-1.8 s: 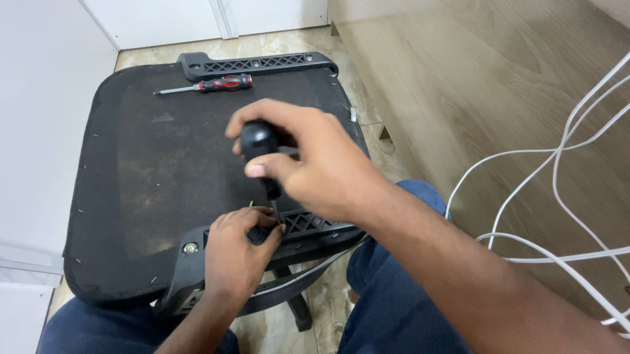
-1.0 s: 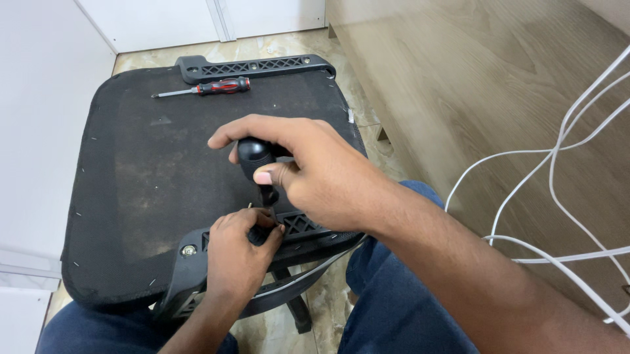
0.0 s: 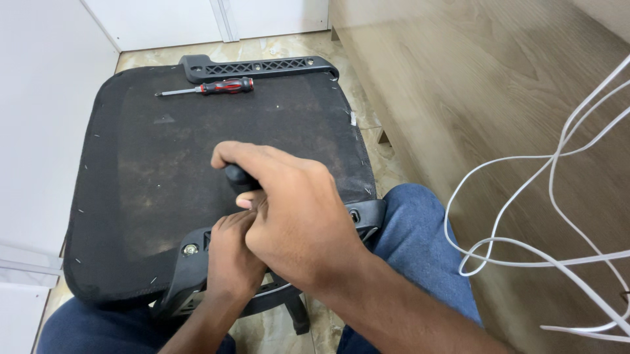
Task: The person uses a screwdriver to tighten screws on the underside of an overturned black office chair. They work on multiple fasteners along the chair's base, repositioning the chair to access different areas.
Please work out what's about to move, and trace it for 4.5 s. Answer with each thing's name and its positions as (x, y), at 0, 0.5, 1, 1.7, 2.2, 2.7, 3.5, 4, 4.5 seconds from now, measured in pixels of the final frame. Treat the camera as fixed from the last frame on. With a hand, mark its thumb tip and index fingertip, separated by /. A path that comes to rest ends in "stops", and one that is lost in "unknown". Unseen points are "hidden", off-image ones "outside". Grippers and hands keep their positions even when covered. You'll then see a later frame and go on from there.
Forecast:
black-handled screwdriver: (246, 187) (259, 174) (258, 179) (313, 168) (287, 178) (260, 172) (225, 198) (253, 169) (249, 166)
left hand: (269, 232)/(268, 230) (280, 231)/(268, 231) (280, 232)/(271, 232) (280, 234)/(275, 231) (281, 234)/(274, 232) (284, 236)/(272, 232) (266, 236)/(264, 222) (278, 234)/(269, 227) (281, 234)/(270, 234)
right hand: (252, 193)/(218, 157) (257, 178)/(226, 145) (257, 171)/(224, 148) (313, 158)/(317, 128) (286, 183)/(262, 141) (229, 189)/(237, 151) (201, 225)/(190, 181) (219, 190)/(241, 148) (227, 184)/(230, 142)

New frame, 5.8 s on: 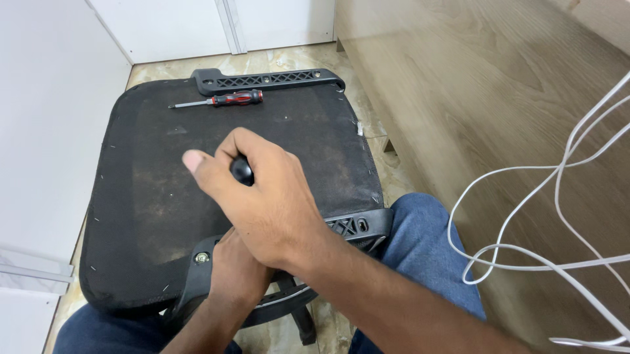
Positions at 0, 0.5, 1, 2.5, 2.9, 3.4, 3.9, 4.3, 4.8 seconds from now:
black-handled screwdriver: (244, 173) (236, 188) (260, 163) hidden hidden (267, 155) (257, 173) (256, 169) (244, 198)
left hand: (270, 245)/(271, 237) (284, 252)/(273, 224) (276, 245)/(267, 244) (269, 244)/(262, 245) (283, 242)/(270, 241) (268, 241)/(269, 239) (272, 246)/(268, 239) (271, 241)/(268, 240) (280, 241)/(268, 242)
right hand: (197, 162)/(225, 189) (199, 153)/(219, 208) (236, 131)/(244, 179) (237, 113)/(234, 172) (200, 137)/(220, 192) (236, 129)/(230, 153) (226, 152)/(233, 190) (233, 161)/(230, 170) (225, 174)/(224, 190)

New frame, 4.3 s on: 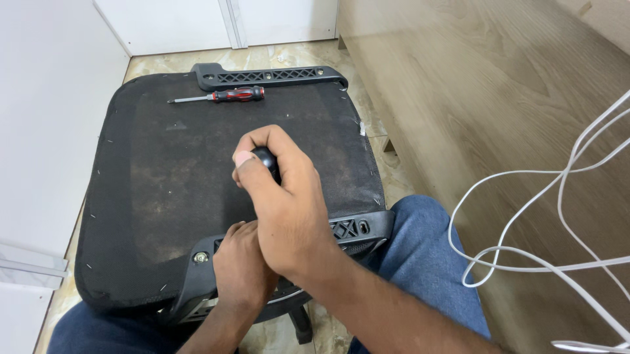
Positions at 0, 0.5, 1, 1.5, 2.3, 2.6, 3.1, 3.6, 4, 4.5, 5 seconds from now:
black-handled screwdriver: (266, 165) (253, 195) (265, 163) (265, 175) (270, 177) (273, 183) (276, 182) (252, 189) (237, 196) (251, 195) (260, 186)
left hand: (275, 239)/(272, 238) (285, 239)/(273, 240) (289, 235)/(279, 235) (289, 236)/(278, 229) (291, 238)/(277, 234) (290, 238)/(280, 234) (288, 238)/(280, 231) (283, 237)/(274, 235) (273, 238)/(272, 231) (278, 241)/(275, 236) (285, 235)/(269, 230)
right hand: (243, 157)/(239, 166) (234, 170)/(233, 186) (243, 164)/(240, 138) (233, 188)/(238, 161) (260, 184)/(242, 136) (268, 190)/(246, 152) (250, 198)/(270, 161) (232, 211)/(225, 173) (239, 209)/(203, 176) (220, 213)/(218, 178) (254, 190)/(231, 161)

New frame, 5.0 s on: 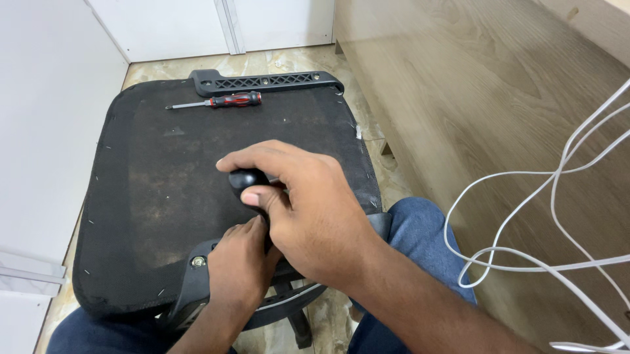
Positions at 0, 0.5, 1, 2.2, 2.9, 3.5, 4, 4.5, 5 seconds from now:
black-handled screwdriver: (254, 191) (263, 186) (258, 182) (263, 185) (264, 186) (268, 188) (265, 189) (268, 186) (272, 186)
left hand: (282, 240)/(265, 235) (284, 238)/(278, 230) (283, 239)/(273, 229) (285, 245)/(273, 237) (283, 242)/(276, 236) (283, 245)/(276, 233) (284, 246)/(275, 239) (284, 247)/(273, 239) (287, 244)/(275, 234)
right hand: (248, 194)/(225, 167) (233, 200)/(235, 167) (246, 196)/(229, 156) (256, 190)/(239, 147) (261, 180)/(234, 150) (266, 191)/(239, 153) (267, 191)/(237, 152) (268, 192)/(243, 145) (261, 196)/(247, 153)

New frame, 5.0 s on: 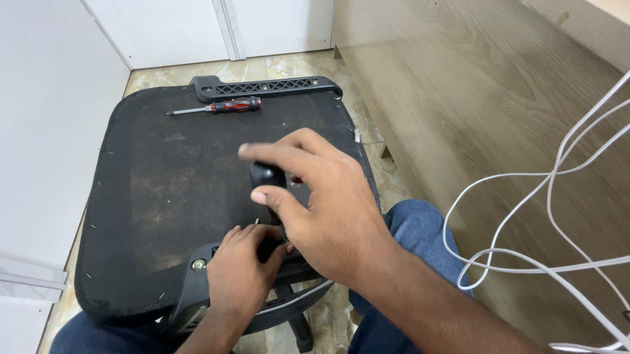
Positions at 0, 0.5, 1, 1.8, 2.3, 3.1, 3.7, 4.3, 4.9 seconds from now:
right hand: (260, 197)/(246, 154) (271, 197)/(260, 169) (250, 209)/(243, 179) (239, 208)/(238, 181) (255, 197)/(238, 174) (233, 207)/(230, 172) (244, 212)/(237, 184) (255, 209)/(243, 179) (253, 206)/(235, 180)

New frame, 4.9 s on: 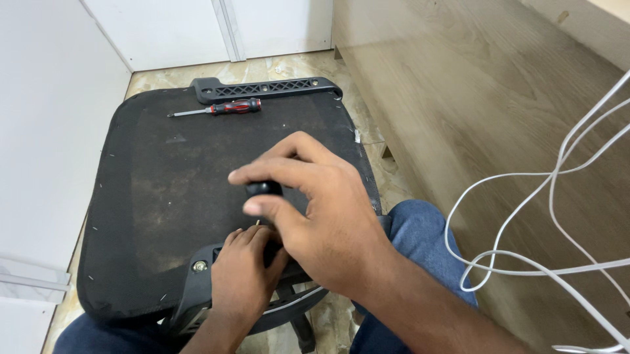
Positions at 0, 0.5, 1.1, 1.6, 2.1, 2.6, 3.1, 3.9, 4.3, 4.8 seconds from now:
right hand: (253, 211)/(235, 184) (248, 217)/(238, 189) (262, 219)/(247, 182) (258, 215)/(248, 183) (249, 217)/(247, 191) (263, 213)/(241, 178) (252, 210)/(246, 187) (255, 210)/(236, 184) (240, 218)/(240, 190) (259, 200)/(231, 181)

